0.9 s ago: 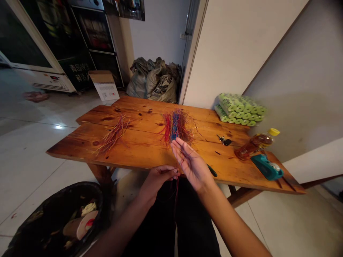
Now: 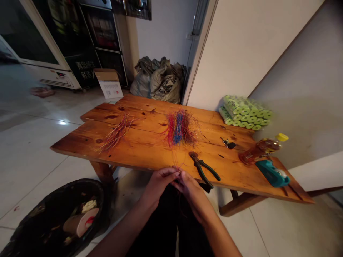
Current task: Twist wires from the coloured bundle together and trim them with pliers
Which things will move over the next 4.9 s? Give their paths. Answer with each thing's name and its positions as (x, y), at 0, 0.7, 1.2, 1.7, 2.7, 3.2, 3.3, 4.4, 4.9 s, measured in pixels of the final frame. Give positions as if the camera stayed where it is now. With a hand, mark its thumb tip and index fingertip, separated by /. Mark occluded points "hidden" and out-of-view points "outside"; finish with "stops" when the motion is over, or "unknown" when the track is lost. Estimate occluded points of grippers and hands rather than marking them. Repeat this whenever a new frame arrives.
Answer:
small bunch of thin red wires: (179, 178) (178, 182) (175, 184) (175, 185) (170, 183) (165, 198) (164, 197) (166, 186) (160, 190)
left hand: (180, 174)/(181, 175) (178, 179)/(180, 178) (170, 172)/(169, 175) (164, 169)/(163, 168) (170, 181)/(171, 179) (167, 196)/(164, 198) (165, 194)/(162, 196) (168, 187)/(168, 187) (163, 191)/(161, 194)
right hand: (185, 168)/(177, 163) (180, 183)/(177, 191) (179, 188)/(174, 198) (183, 193)/(178, 205) (171, 188)/(166, 196) (170, 204)/(168, 215) (166, 202)/(163, 216) (167, 193)/(164, 202) (165, 201)/(159, 215)

